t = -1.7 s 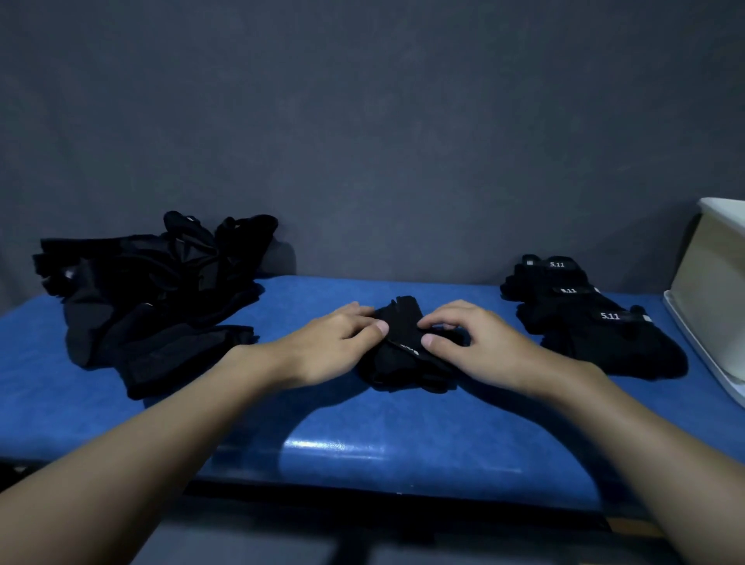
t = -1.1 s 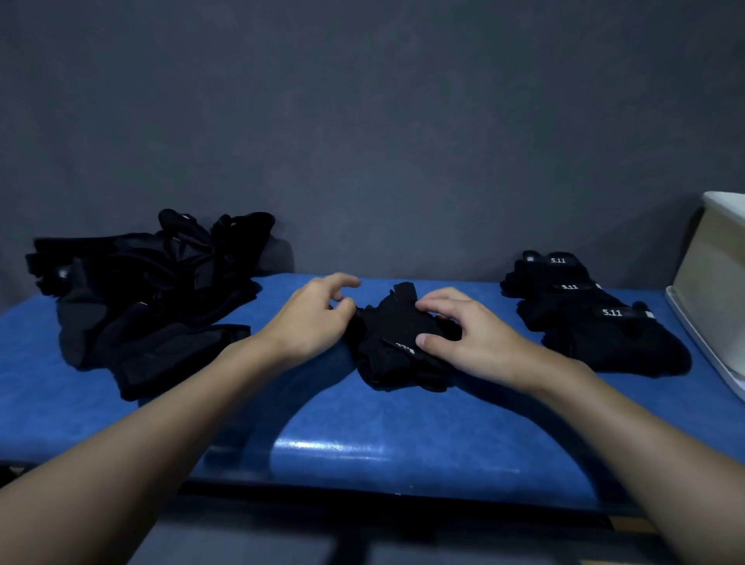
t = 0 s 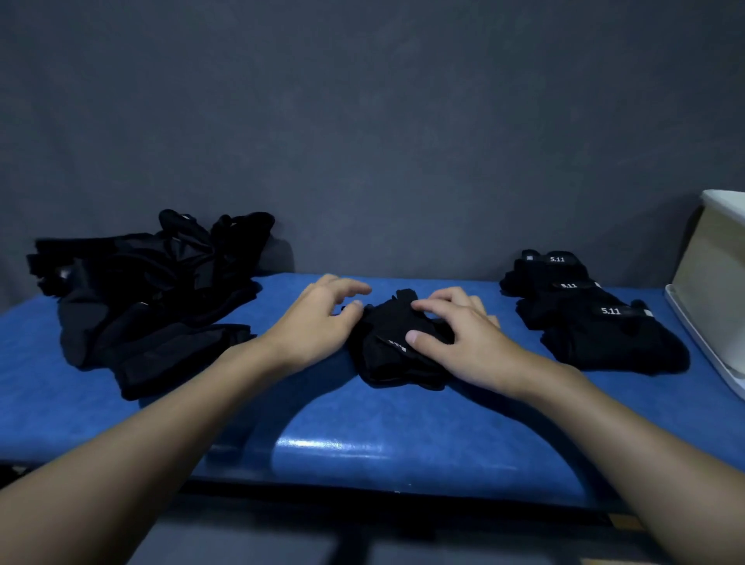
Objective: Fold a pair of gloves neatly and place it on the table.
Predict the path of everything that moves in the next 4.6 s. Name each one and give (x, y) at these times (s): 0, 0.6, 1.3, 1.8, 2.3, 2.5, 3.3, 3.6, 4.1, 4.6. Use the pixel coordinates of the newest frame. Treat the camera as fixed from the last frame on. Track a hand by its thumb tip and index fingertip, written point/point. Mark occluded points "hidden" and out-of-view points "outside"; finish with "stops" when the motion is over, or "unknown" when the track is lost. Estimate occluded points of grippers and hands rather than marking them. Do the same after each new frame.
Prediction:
pair of black fingerless gloves: (396, 343) (397, 344) (401, 345) (394, 345) (398, 347) (428, 361) (705, 419) (708, 407) (715, 418) (656, 386)
left hand: (359, 300)/(372, 287) (387, 356)/(404, 336) (371, 338)/(388, 322) (372, 314)/(372, 304) (378, 332)/(367, 324) (403, 376)/(399, 339) (678, 446)/(650, 382) (674, 426)/(652, 360) (601, 387)/(579, 336) (297, 290)/(289, 278)
right hand: (404, 330)/(406, 302) (428, 388)/(408, 332) (424, 340)/(413, 329) (413, 327)/(416, 317) (402, 380)/(405, 306) (438, 397)/(438, 317) (706, 450)/(692, 356) (718, 440)/(723, 344) (660, 397)/(656, 324) (340, 303)/(334, 280)

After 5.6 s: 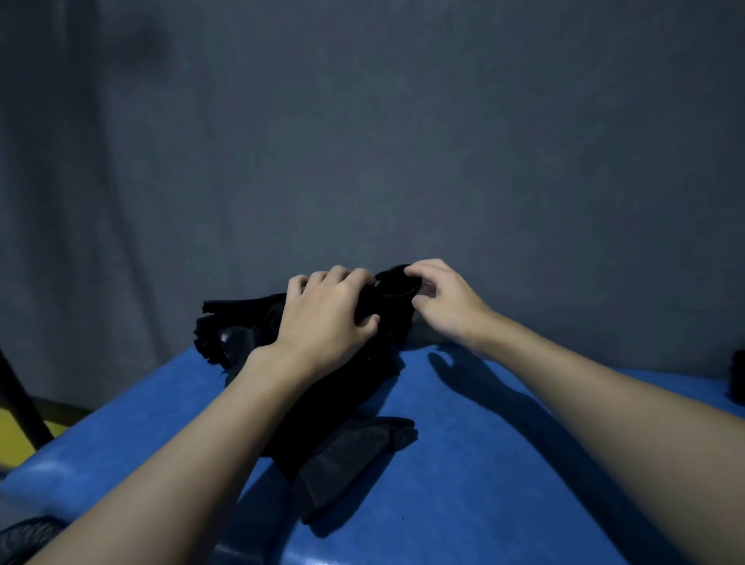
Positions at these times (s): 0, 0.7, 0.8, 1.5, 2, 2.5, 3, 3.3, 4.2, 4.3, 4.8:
black fingerless glove: (396, 297) (538, 351) (560, 374) (596, 448) (599, 455) (617, 464) (620, 460) (612, 457) (641, 486) stops
left hand: (379, 309)/(373, 273) (517, 307)/(526, 296) (541, 318)/(547, 299) (583, 426)/(562, 369) (548, 388)/(543, 348) (612, 483)/(571, 419) (607, 473)/(566, 430) (585, 477)/(553, 415) (379, 335)/(375, 324) (373, 349)/(374, 330) (372, 357)/(370, 339)
right hand: (420, 294)/(403, 271) (552, 312)/(565, 264) (573, 335)/(567, 306) (619, 439)/(618, 377) (602, 401)/(676, 444) (616, 437)/(579, 392) (601, 477)/(579, 413) (618, 484)/(592, 426) (433, 377)/(426, 348) (413, 375)/(407, 343) (409, 349)/(402, 326)

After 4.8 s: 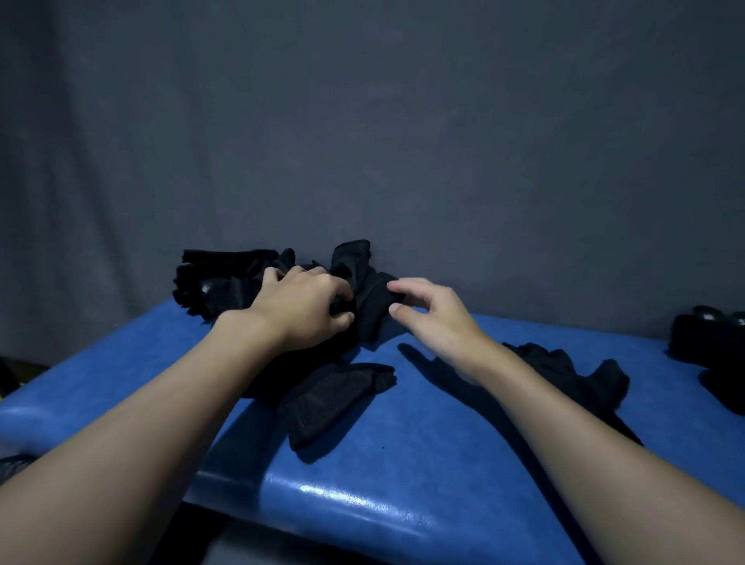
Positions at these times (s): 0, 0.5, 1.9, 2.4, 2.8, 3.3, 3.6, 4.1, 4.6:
black fingerless glove: (376, 308) (436, 295) (509, 297) (565, 320) (570, 337) (561, 364) (560, 380) (579, 383) (580, 389)
left hand: (356, 311)/(353, 295) (369, 303)/(366, 296) (505, 245)/(499, 260) (531, 277)/(524, 278) (525, 273)/(510, 262) (527, 330)/(526, 318) (536, 361)/(526, 347) (578, 435)/(577, 403) (571, 382)/(566, 376)
right hand: (391, 304)/(385, 283) (460, 271)/(460, 255) (527, 325)/(527, 298) (599, 275)/(589, 282) (605, 302)/(629, 309) (574, 344)/(573, 328) (576, 371)/(573, 359) (611, 365)/(611, 359) (607, 350)/(606, 346)

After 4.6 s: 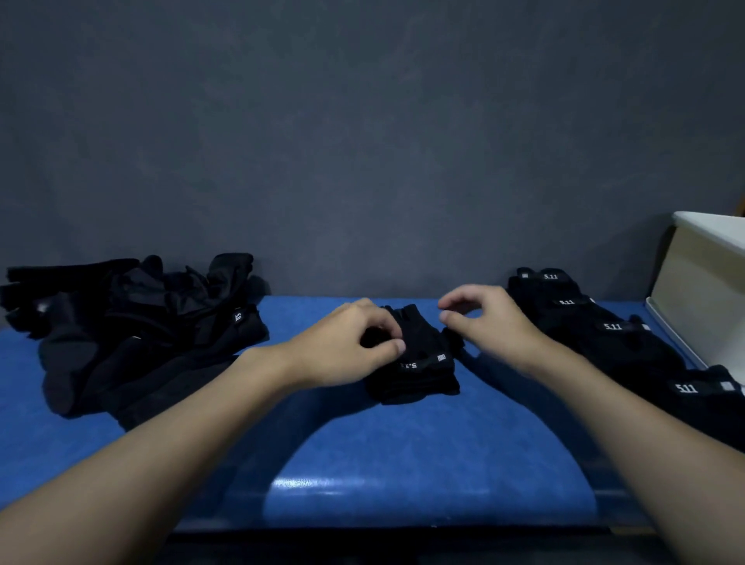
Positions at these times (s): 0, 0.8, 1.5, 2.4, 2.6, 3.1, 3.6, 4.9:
black fingerless glove: (417, 384) (413, 372) (406, 364) (408, 350) (406, 347) (421, 334) (457, 295) (456, 292)
black fingerless glove: (410, 346) (408, 352) (400, 349) (404, 339) (403, 337) (417, 330) (455, 293) (454, 288)
black fingerless glove: (169, 387) (169, 387) (169, 387) (169, 387) (169, 387) (169, 387) (169, 387) (209, 383)
left hand: (403, 342)/(403, 338) (402, 374)/(395, 341) (401, 401)/(410, 358) (379, 327)/(376, 306) (385, 352)/(384, 318) (400, 342)/(389, 316) (437, 302)/(425, 281) (173, 394)/(168, 361)
right hand: (438, 312)/(438, 309) (436, 401)/(416, 364) (443, 366)/(417, 360) (426, 332)/(421, 332) (422, 324)/(427, 323) (432, 355)/(463, 313) (456, 348)/(492, 324) (228, 379)/(235, 338)

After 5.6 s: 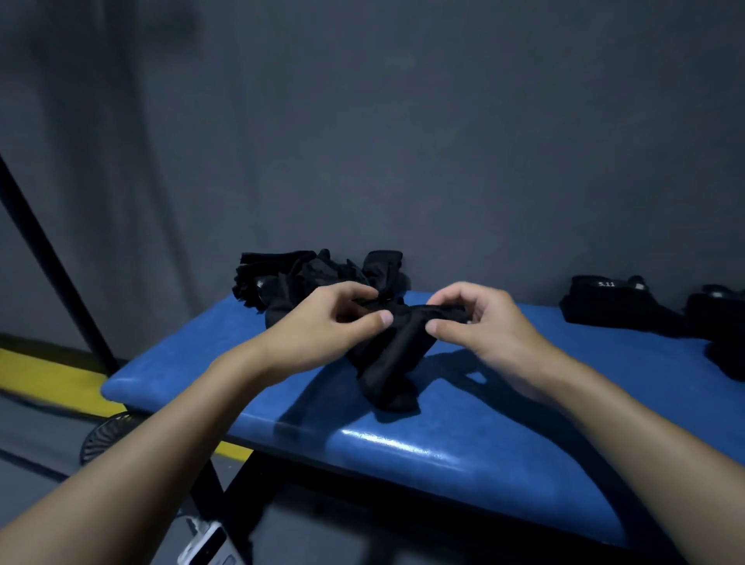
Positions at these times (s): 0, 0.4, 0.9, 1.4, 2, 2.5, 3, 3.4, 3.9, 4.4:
black fingerless glove: (393, 347) (461, 375) (468, 353) (461, 378) (466, 383) stops
black fingerless glove: (387, 318) (387, 318) (387, 318) (387, 318) (387, 318) (387, 318) (383, 318) (409, 306) (443, 286) (504, 329)
left hand: (389, 315)/(383, 294) (433, 309)/(427, 324) (421, 314)/(424, 316) (445, 375)/(446, 373) (443, 358)/(443, 363) (374, 336)/(375, 316) (369, 334)/(367, 314) (401, 332)/(393, 304) (407, 272)/(407, 268) (487, 280)/(495, 277)
right hand: (427, 327)/(428, 313) (477, 331)/(472, 298) (514, 329)/(525, 299) (498, 378)/(484, 355) (486, 356)/(470, 339) (408, 326)/(399, 299) (407, 303)/(403, 305) (437, 273)/(439, 278) (481, 260)/(479, 267) (520, 303)/(524, 267)

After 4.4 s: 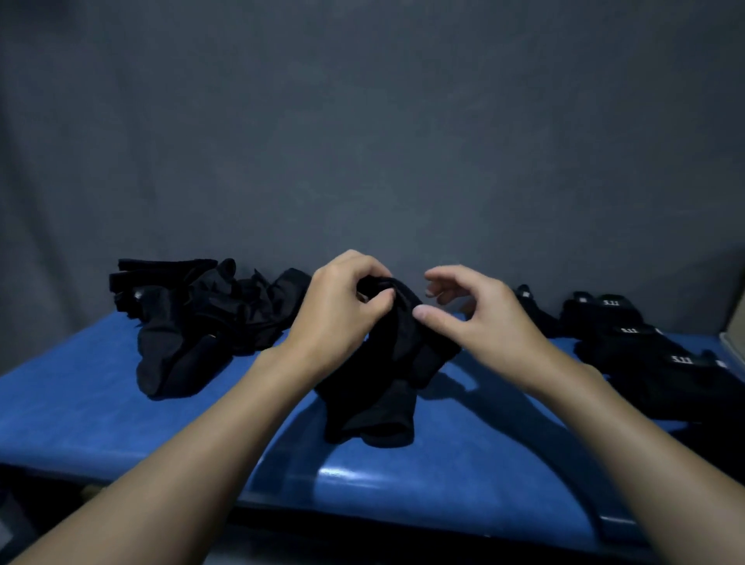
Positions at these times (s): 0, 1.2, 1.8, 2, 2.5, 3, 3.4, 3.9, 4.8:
black fingerless glove: (402, 338) (493, 412) (488, 406) (487, 405) (485, 403) (480, 394) stops
black fingerless glove: (172, 347) (172, 347) (172, 347) (172, 347) (172, 347) (172, 347) (172, 347) (177, 343) (177, 311)
left hand: (386, 291)/(393, 288) (467, 345)/(465, 334) (467, 396)/(465, 373) (466, 387)/(465, 366) (474, 427)/(465, 370) (431, 369)/(422, 339) (281, 338)/(278, 326) (165, 333)/(161, 305) (168, 273)/(162, 270)
right hand: (415, 313)/(420, 278) (500, 370)/(503, 356) (497, 427)/(485, 363) (495, 438)/(481, 374) (498, 438)/(492, 372) (457, 392)/(449, 347) (323, 355)/(328, 335) (203, 339)/(214, 309) (197, 284)/(221, 297)

